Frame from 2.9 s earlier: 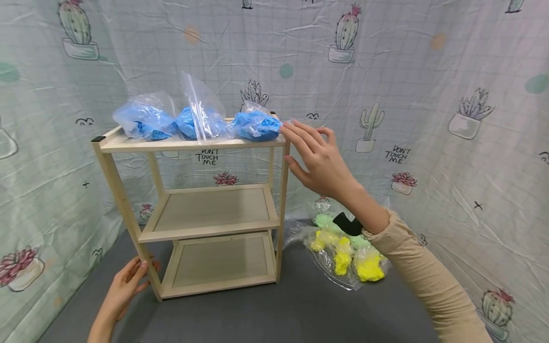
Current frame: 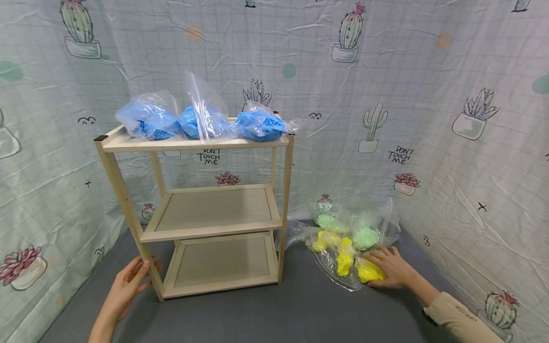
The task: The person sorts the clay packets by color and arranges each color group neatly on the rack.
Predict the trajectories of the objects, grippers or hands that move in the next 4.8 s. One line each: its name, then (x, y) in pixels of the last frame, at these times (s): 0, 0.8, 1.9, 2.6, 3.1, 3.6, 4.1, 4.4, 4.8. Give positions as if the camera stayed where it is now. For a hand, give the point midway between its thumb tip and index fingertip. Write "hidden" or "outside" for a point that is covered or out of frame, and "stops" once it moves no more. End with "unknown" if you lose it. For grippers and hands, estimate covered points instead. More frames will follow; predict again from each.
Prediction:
yellow clay packet: (370, 271) (371, 272) (363, 250) (332, 234) (281, 230) (242, 218) (240, 213) stops
right hand: (362, 270) (364, 273) (355, 253) (322, 242) (272, 243) (231, 233) (236, 221) (233, 226) (228, 228)

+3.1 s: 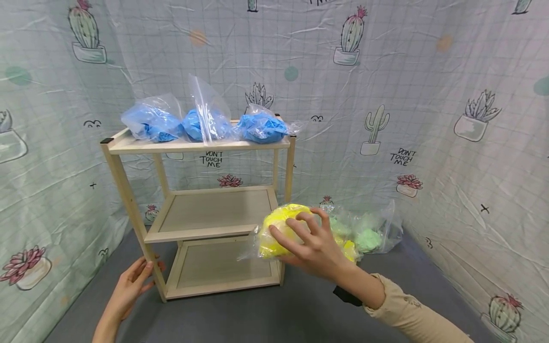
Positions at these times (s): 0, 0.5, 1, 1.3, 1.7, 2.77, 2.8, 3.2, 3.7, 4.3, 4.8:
yellow clay packet: (283, 231) (245, 219) (242, 214) (241, 216) (241, 216) (204, 212) (203, 212) (189, 208) stops
right hand: (274, 244) (234, 234) (238, 223) (236, 227) (230, 229) (196, 228) (195, 227) (179, 223) (177, 224) (225, 239) (287, 254)

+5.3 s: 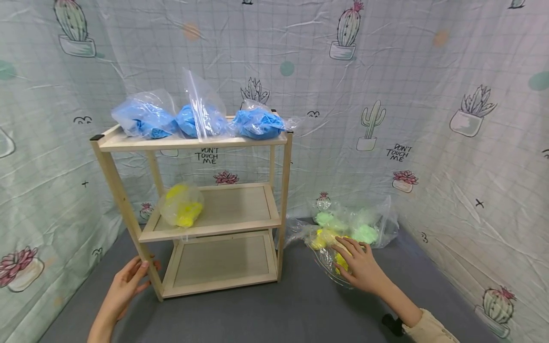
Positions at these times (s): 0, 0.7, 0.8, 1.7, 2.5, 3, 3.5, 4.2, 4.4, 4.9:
yellow clay packet: (341, 259) (341, 259) (341, 259) (342, 258) (345, 262) (347, 257) (342, 247) (326, 235) (318, 231) (275, 224)
right hand: (331, 256) (338, 260) (337, 260) (334, 267) (338, 270) (340, 266) (335, 256) (322, 252) (312, 251) (267, 255)

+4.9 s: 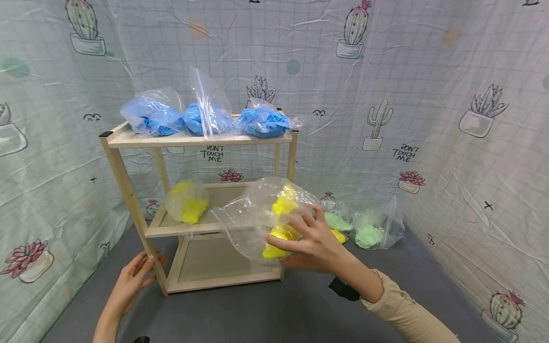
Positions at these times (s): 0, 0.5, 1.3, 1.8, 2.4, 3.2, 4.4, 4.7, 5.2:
yellow clay packet: (279, 222) (250, 205) (250, 206) (243, 207) (224, 204) stops
right hand: (270, 253) (244, 224) (246, 224) (238, 222) (217, 218) (235, 225) (313, 230) (311, 234) (311, 235)

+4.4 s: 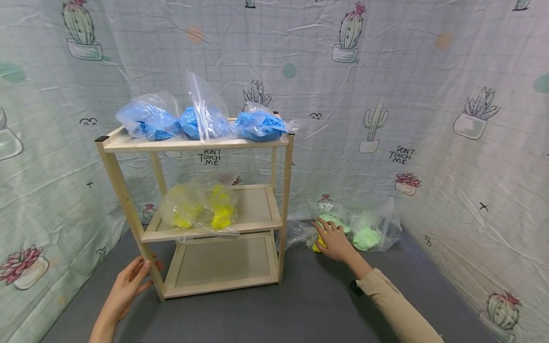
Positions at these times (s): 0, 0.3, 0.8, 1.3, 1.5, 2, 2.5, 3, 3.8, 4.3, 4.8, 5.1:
yellow clay packet: (320, 244) (320, 244) (320, 244) (322, 245) (322, 245) (323, 247) (325, 249) (332, 240) (315, 213) (275, 208) (261, 199) (258, 193)
right hand: (311, 232) (309, 236) (309, 238) (308, 243) (308, 244) (309, 248) (314, 252) (327, 240) (306, 224) (254, 224) (238, 215) (233, 205)

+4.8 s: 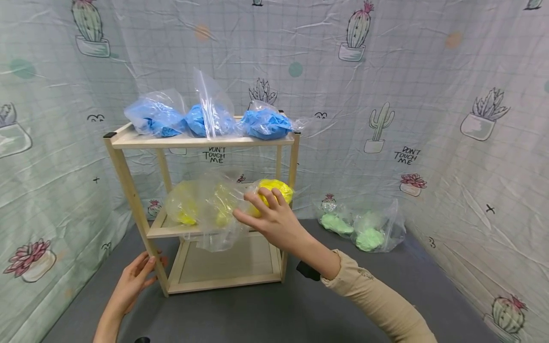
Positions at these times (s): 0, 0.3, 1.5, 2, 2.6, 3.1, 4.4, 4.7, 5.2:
right hand: (243, 213) (238, 203) (249, 212) (248, 221) (253, 215) (275, 222) (367, 235) (362, 237) (359, 243)

